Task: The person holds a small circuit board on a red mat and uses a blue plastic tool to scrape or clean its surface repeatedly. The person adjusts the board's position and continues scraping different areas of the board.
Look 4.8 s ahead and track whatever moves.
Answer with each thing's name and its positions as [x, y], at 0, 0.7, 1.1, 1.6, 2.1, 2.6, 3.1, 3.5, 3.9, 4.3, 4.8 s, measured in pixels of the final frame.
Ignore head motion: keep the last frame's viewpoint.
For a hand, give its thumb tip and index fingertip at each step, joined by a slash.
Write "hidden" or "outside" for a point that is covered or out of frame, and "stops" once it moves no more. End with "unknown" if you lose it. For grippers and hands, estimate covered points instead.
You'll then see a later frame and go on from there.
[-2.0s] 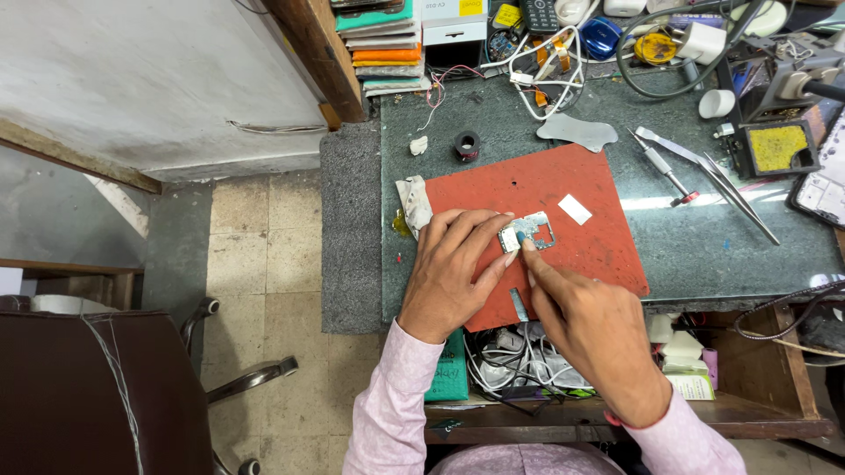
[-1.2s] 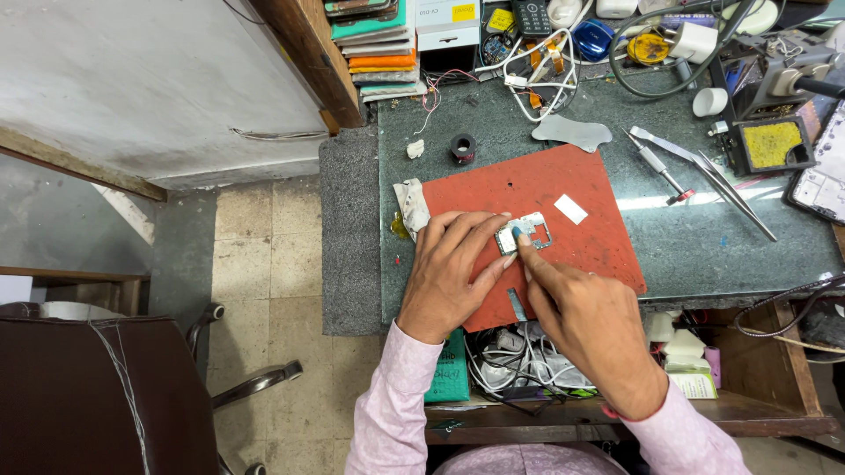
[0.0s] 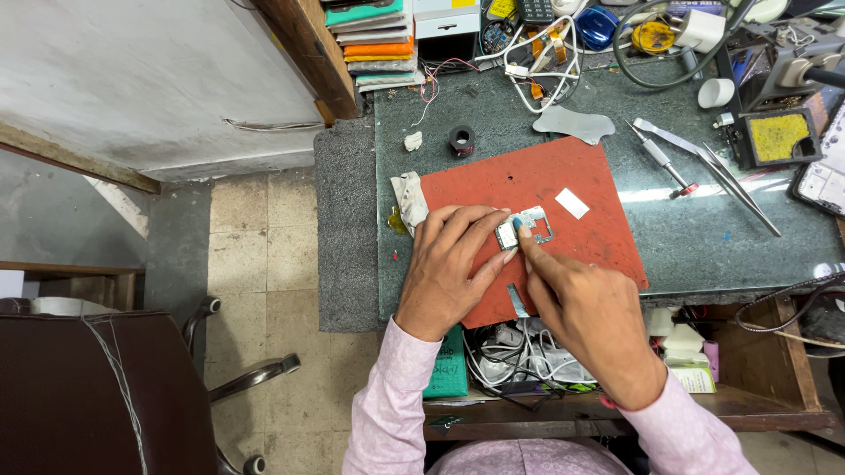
left hand: [510, 258]/[504, 212] [507, 256]/[501, 212] [508, 256]/[501, 215] [508, 257]/[501, 216] [508, 257]/[501, 215] [509, 257]/[502, 216] [509, 258]/[501, 217] [510, 257]/[502, 216] [510, 256]/[501, 216] [507, 257]/[498, 218] outside

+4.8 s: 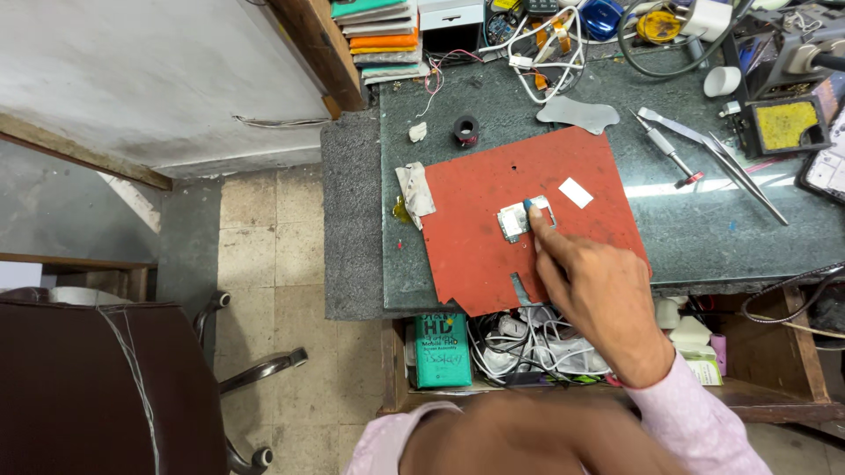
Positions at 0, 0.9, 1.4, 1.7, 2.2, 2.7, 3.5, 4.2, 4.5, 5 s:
left hand: outside/[564, 467] outside outside/[540, 447] outside/[566, 411] [511, 243]/[498, 201] stops
right hand: [541, 252]/[532, 214] [537, 257]/[528, 218] [542, 254]/[531, 215] [547, 278]/[537, 231] [541, 257]/[532, 219] [533, 256]/[522, 217] [531, 260]/[522, 222] [534, 264]/[521, 220] [529, 251]/[518, 213] [528, 249]/[517, 212]

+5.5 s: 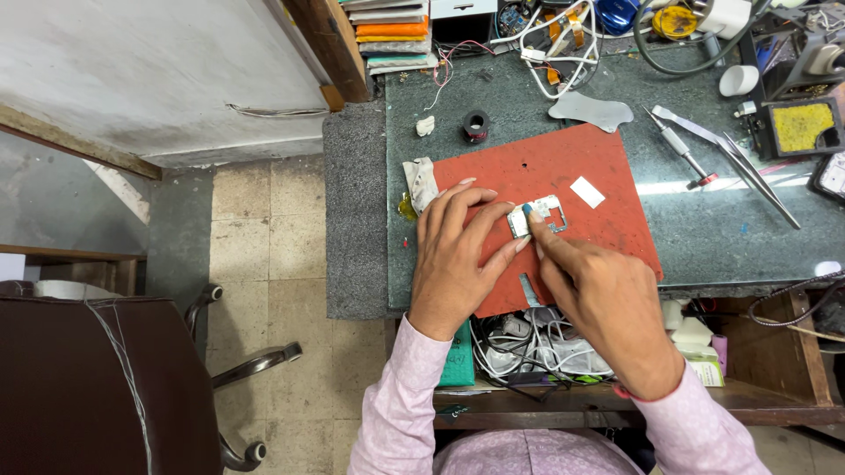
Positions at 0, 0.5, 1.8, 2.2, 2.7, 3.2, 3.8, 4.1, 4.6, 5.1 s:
right hand: [542, 258]/[531, 219] [545, 268]/[535, 225] [546, 270]/[534, 224] [542, 265]/[533, 224] [545, 277]/[538, 228] [544, 274]/[539, 227] [542, 264]/[533, 223] [546, 277]/[539, 229] stops

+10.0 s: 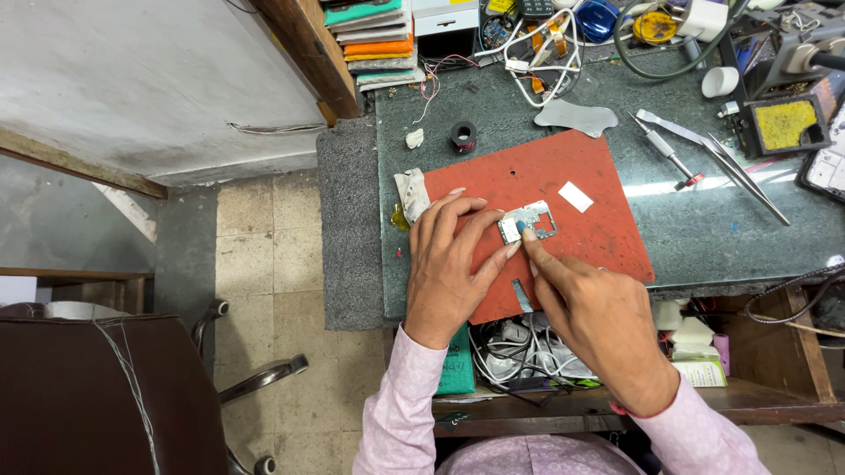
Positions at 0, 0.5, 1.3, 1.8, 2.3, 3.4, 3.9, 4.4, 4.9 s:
blue plastic tool: [522, 227] [520, 224] [521, 225] [522, 225] [524, 224] [528, 209] [530, 208] [534, 206] [540, 201]
right hand: [536, 279]/[525, 232] [531, 276]/[523, 230] [536, 277]/[525, 231] [535, 276]/[526, 231] [537, 274]/[528, 231] [538, 259]/[533, 217] [539, 258]/[534, 214] [542, 257]/[537, 213] [543, 251]/[541, 205]

